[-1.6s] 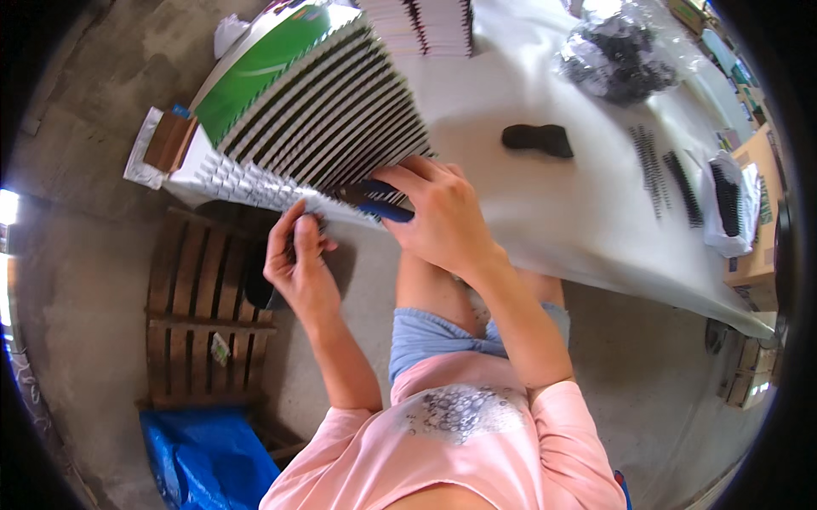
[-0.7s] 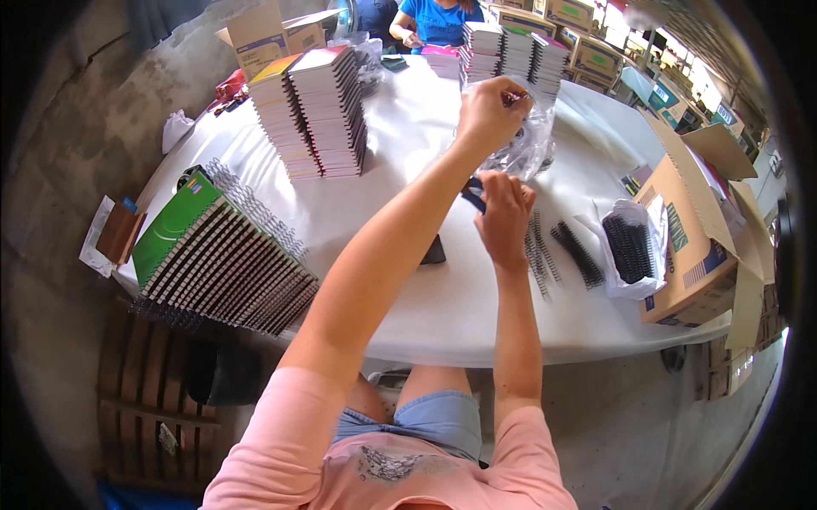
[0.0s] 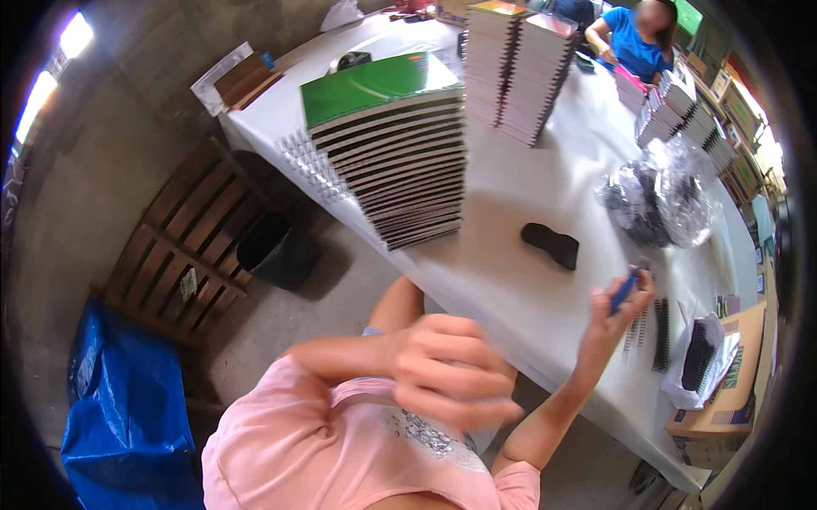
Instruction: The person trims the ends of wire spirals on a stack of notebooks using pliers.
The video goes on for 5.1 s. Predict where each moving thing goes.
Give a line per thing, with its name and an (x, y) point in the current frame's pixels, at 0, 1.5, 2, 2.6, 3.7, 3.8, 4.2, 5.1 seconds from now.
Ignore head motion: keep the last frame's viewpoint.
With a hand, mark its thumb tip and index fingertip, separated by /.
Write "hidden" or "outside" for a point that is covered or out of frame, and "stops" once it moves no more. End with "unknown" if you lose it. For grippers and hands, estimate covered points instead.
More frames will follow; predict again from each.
blue-handled cutting pliers: (625, 289) (394, 219) (398, 222) (390, 210) (380, 205) (380, 206) (394, 205) (396, 197)
bunch of black wire offcuts: hidden (336, 201) (324, 213) (314, 196) (318, 197) (317, 198) (322, 205) (302, 197)
left hand: (497, 412)/(508, 406) (337, 204)/(337, 194) (303, 212)/(313, 205) (322, 183)/(330, 186) (326, 187)/(330, 187) (326, 187)/(330, 186) (297, 189)/(323, 182) (321, 178)/(325, 165)
right hand: (601, 287)/(632, 266) (405, 235)/(418, 197) (403, 247)/(415, 214) (402, 231)/(416, 188) (393, 227)/(406, 195) (393, 227)/(406, 198) (398, 223)/(414, 183) (403, 221)/(416, 174)

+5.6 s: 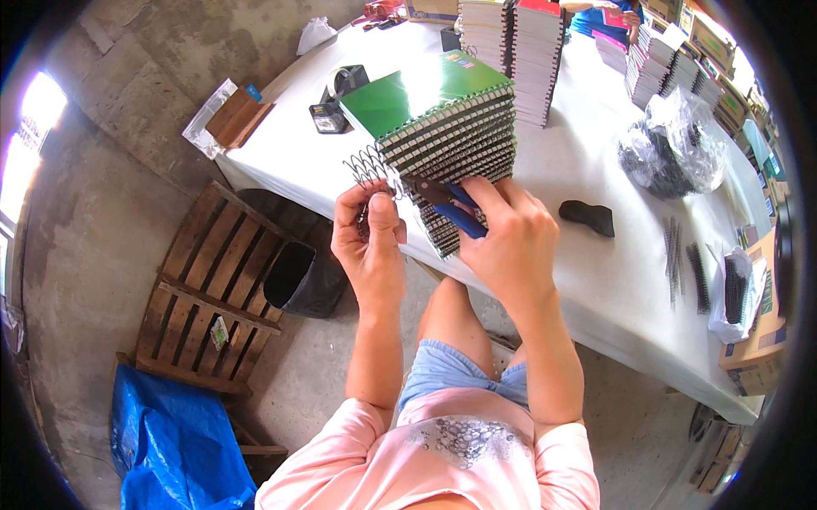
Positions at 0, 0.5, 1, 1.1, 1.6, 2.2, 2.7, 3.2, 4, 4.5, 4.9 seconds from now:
blue-handled cutting pliers: (451, 204) (441, 188) (450, 198) (459, 195) (455, 180) (445, 187) (458, 169) (435, 177) (445, 131) (614, 268) (647, 332)
bunch of black wire offcuts: (364, 218) (347, 209) (348, 207) (343, 210) (351, 209) (355, 204) (346, 215) (343, 198) (317, 202) (626, 179) hidden
left hand: (377, 199)/(378, 185) (353, 186)/(358, 167) (364, 181)/(364, 165) (365, 183)/(362, 163) (369, 179)/(371, 160) (377, 175)/(374, 154) (372, 186)/(348, 139) (372, 167)/(365, 142) (330, 177)/(328, 152) (626, 150)/(624, 132) (714, 120)/(702, 94)
right hand: (461, 227)/(467, 190) (452, 208)/(466, 160) (456, 219)/(464, 182) (462, 215)/(473, 171) (471, 206)/(477, 150) (460, 201)/(463, 168) (471, 193)/(476, 138) (452, 197)/(457, 157) (464, 158)/(462, 111) (602, 269)/(615, 248) (634, 325)/(653, 306)

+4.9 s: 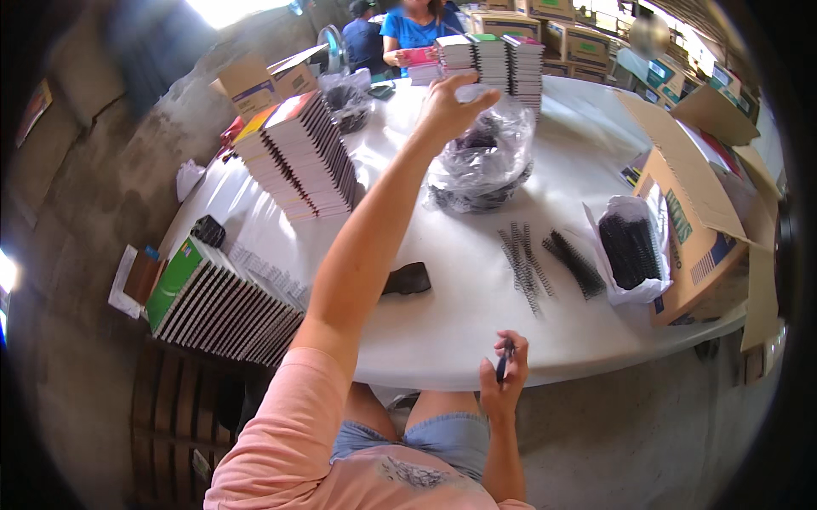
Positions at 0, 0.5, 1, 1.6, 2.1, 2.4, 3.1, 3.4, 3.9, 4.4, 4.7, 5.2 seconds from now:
blue-handled cutting pliers: (503, 362) (323, 360) (215, 340) (211, 354) (219, 348) (217, 357) (221, 360) (228, 354) (227, 356) (236, 354) stops
left hand: (490, 100)/(471, 82) (125, 371)/(128, 336) (164, 300)/(188, 275) (167, 300)/(185, 278) unknown
right hand: (484, 362)/(499, 335) (327, 376)/(321, 335) (225, 354)/(200, 326) (211, 361)/(212, 343) (228, 362)/(207, 332) (220, 368)/(215, 335) (224, 370)/(219, 344) (237, 366)/(217, 337) (231, 371)/(223, 339) (238, 371)/(227, 344) (241, 370)/(225, 341) (245, 367)/(225, 340)

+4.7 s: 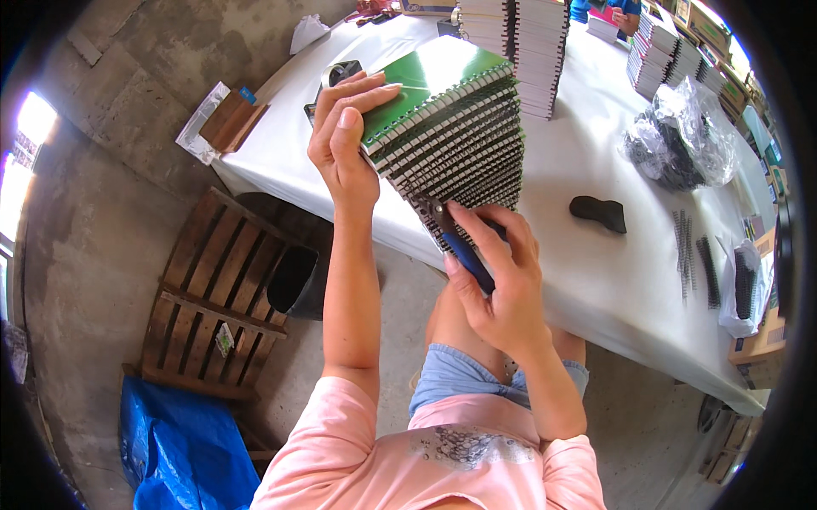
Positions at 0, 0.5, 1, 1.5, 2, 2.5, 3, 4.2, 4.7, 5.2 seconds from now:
blue-handled cutting pliers: (460, 240) (451, 239) (456, 242) (445, 253) (452, 248) (453, 246) (465, 254) (466, 267) (454, 259) (453, 260)
left hand: (346, 111)/(391, 86) (347, 111)/(390, 86) (344, 111)/(389, 87) (342, 113)/(389, 89) (338, 113)/(387, 88) (338, 111)/(387, 84) (334, 110)/(385, 86) (327, 106)/(378, 81) stops
right hand: (452, 259)/(455, 209) (449, 255)/(448, 208) (451, 261)/(451, 217) (446, 273)/(433, 236) (449, 272)/(442, 230) (454, 265)/(454, 223) (460, 272)/(465, 230) (456, 277)/(453, 243) (451, 280)/(445, 244) (452, 274)/(452, 240)

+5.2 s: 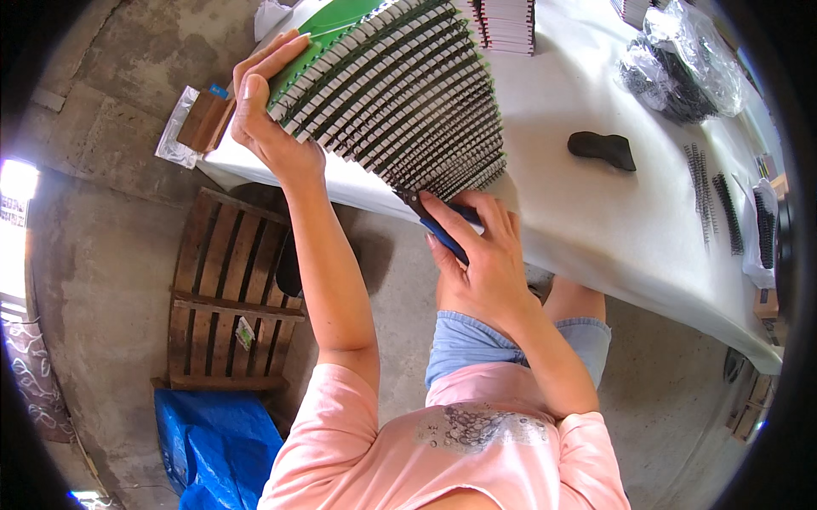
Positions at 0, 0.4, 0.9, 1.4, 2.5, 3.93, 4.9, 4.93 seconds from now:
left hand: (242, 81)/(298, 40) (240, 80)/(297, 37) (240, 82)/(298, 38) (237, 80)/(290, 36) (235, 78)/(270, 34) (218, 86)/(280, 36) (211, 86)/(268, 37) (210, 85)/(268, 37)
right hand: (439, 238)/(431, 199) (444, 244)/(442, 202) (446, 234)/(430, 217) (448, 241)/(445, 202) (449, 242)/(441, 202) (454, 243)/(453, 206) (452, 244)/(444, 209) (452, 244)/(443, 209)

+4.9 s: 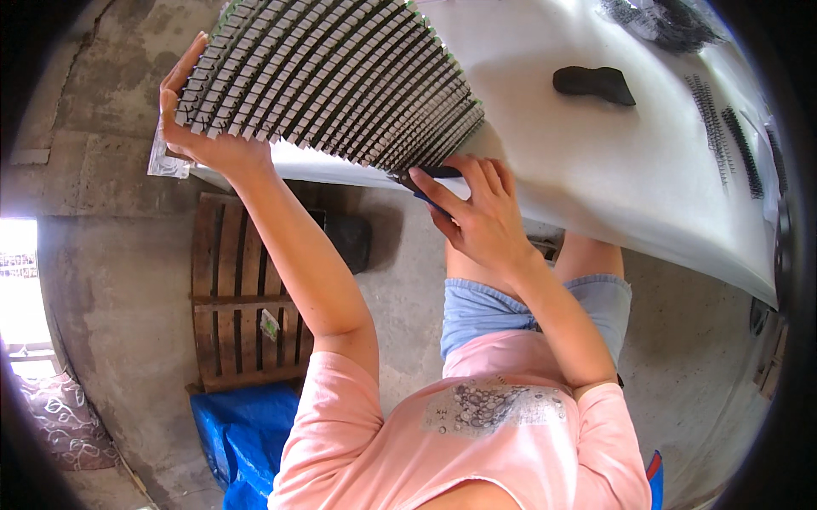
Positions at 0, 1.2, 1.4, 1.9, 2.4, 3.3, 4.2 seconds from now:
blue-handled cutting pliers: (425, 187) (446, 159) (450, 160) (436, 175) (423, 195) (431, 197) (439, 202)
left hand: (150, 113)/(193, 50) (154, 110)/(186, 50) (153, 111)/(187, 51) (150, 132)/(172, 63) (188, 103)/(171, 88) (147, 123)/(150, 92) (154, 121)/(168, 69)
right hand: (438, 210)/(418, 175) (448, 175)/(415, 162) (454, 176)/(416, 164) (452, 204)/(413, 173) (423, 211)/(417, 177) (427, 214)/(417, 180) (433, 211)/(425, 179)

